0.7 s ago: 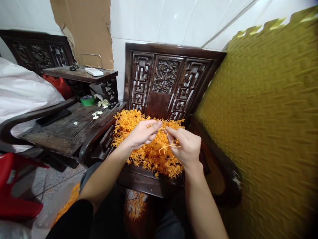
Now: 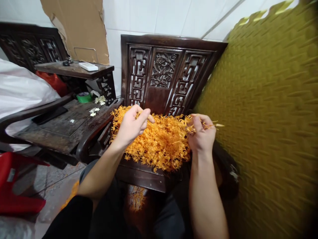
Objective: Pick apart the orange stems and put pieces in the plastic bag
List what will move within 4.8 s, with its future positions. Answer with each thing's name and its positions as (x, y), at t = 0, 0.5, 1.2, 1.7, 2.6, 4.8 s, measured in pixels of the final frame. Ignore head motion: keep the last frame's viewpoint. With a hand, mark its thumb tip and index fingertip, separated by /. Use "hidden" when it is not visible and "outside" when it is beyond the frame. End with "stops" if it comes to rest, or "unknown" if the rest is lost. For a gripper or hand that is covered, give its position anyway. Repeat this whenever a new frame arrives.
branched orange plastic stem: (195, 127) (174, 136) (190, 128) (174, 133) (174, 140) (176, 133)
left hand: (150, 110)/(142, 118) (168, 127)/(164, 131) (153, 119)/(148, 125) (168, 126)/(164, 118) (156, 112)/(152, 121) unknown
right hand: (195, 116)/(194, 117) (169, 127)/(169, 127) (187, 115)/(191, 120) (171, 121)/(175, 121) (169, 128)/(175, 127) (174, 126)/(174, 128)

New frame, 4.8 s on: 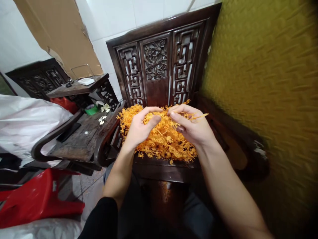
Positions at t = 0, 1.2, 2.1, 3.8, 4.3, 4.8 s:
branched orange plastic stem: (175, 121) (179, 119) (182, 113) (174, 139) (188, 111) (156, 118)
right hand: (170, 115)/(173, 117) (165, 111)/(171, 114) (184, 101)/(180, 103) (166, 129)/(163, 128) (202, 97)/(185, 92) (156, 122)/(158, 120)

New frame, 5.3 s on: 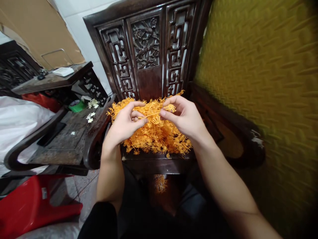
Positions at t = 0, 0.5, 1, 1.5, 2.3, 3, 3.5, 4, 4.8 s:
branched orange plastic stem: (155, 114) (154, 115) (158, 121) (156, 119) (162, 120) (159, 121) (158, 123) (170, 115) (166, 118)
left hand: (149, 120)/(146, 107) (145, 118)/(138, 112) (151, 125)/(152, 124) (153, 118)/(157, 112) (139, 102)/(136, 102) (151, 112)/(151, 114) (156, 112)/(150, 119) (131, 106)/(124, 104) (159, 121)/(153, 126)
right hand: (156, 113)/(163, 107) (160, 115)/(160, 104) (165, 117)/(158, 117) (157, 119)/(158, 120) (161, 116)/(165, 121) (160, 120)/(162, 119) (153, 122)/(152, 126) (167, 101)/(168, 108) (152, 116)/(155, 116)

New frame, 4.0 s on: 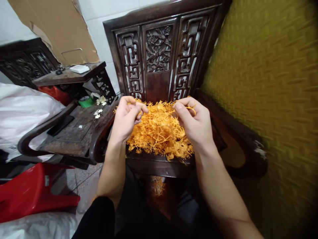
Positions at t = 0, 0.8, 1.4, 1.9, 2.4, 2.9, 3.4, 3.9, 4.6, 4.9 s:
branched orange plastic stem: (176, 116) (172, 120) (208, 113) (179, 125) (190, 131) (168, 136) (191, 130) (191, 126) (193, 115) (188, 121)
handful of small orange pieces: hidden hidden hidden hidden hidden hidden (148, 120) (143, 111) hidden hidden
left hand: (141, 105)/(134, 102) (165, 121)/(158, 126) (173, 126)/(168, 139) (158, 108)/(161, 112) (121, 93)/(124, 104) (179, 122)/(176, 121) (160, 119)/(153, 124) (151, 116)/(153, 104) (166, 112)/(167, 116) (189, 136)/(184, 130)
right hand: (175, 104)/(175, 110) (160, 116)/(161, 117) (207, 90)/(209, 99) (168, 114)/(172, 121) (181, 103)/(183, 108) (170, 105)/(163, 107) (197, 92)/(187, 96) (192, 91)/(180, 98) (202, 103)/(200, 107) (193, 104)/(196, 105)

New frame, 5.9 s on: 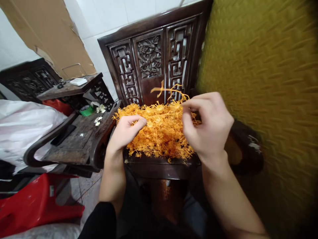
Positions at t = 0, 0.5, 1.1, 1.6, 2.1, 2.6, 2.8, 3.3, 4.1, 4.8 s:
branched orange plastic stem: (174, 101) (157, 131) (156, 134) (178, 121) (161, 134) (163, 129) (162, 126) (164, 123) (161, 135) (162, 142)
handful of small orange pieces: hidden hidden hidden hidden hidden hidden hidden hidden (141, 117) (131, 111)
left hand: (147, 120)/(140, 131) (156, 127)/(153, 133) (160, 126)/(148, 138) (160, 140)/(160, 155) (164, 122)/(158, 133) (156, 117)/(158, 126) (158, 121)/(161, 128) (170, 126)/(159, 133) (151, 116)/(154, 113) (136, 106)/(137, 111)
right hand: (186, 112)/(178, 106) (158, 127)/(150, 123) (159, 124)/(151, 121) (182, 108)/(180, 110) (165, 116)/(163, 117) (166, 112)/(166, 111) (167, 110)/(167, 108) (167, 114)/(164, 115) (163, 122)/(161, 120) (162, 129)/(161, 128)

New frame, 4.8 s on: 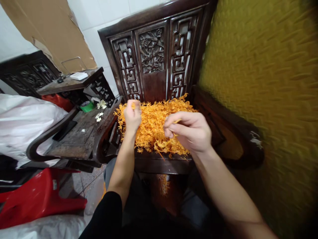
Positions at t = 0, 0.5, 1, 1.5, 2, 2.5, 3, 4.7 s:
branched orange plastic stem: (166, 136) (169, 118) (169, 117) (170, 117) (168, 113) (162, 112) (166, 122) outside
handful of small orange pieces: (134, 106) (143, 118) (146, 119) (150, 119) (153, 120) (152, 117) (156, 119) (125, 120)
left hand: (139, 102)/(139, 107) (158, 116)/(155, 114) (165, 122)/(160, 122) (167, 127)/(162, 133) (158, 118)/(166, 112) (164, 114)/(163, 115) (165, 117)/(165, 123) (134, 115)/(141, 110)
right hand: (166, 124)/(165, 122) (175, 112)/(172, 94) (165, 114)/(173, 88) (170, 109)/(173, 91) (195, 89)/(170, 89) (190, 101)/(163, 93) (167, 107)/(167, 117) unknown

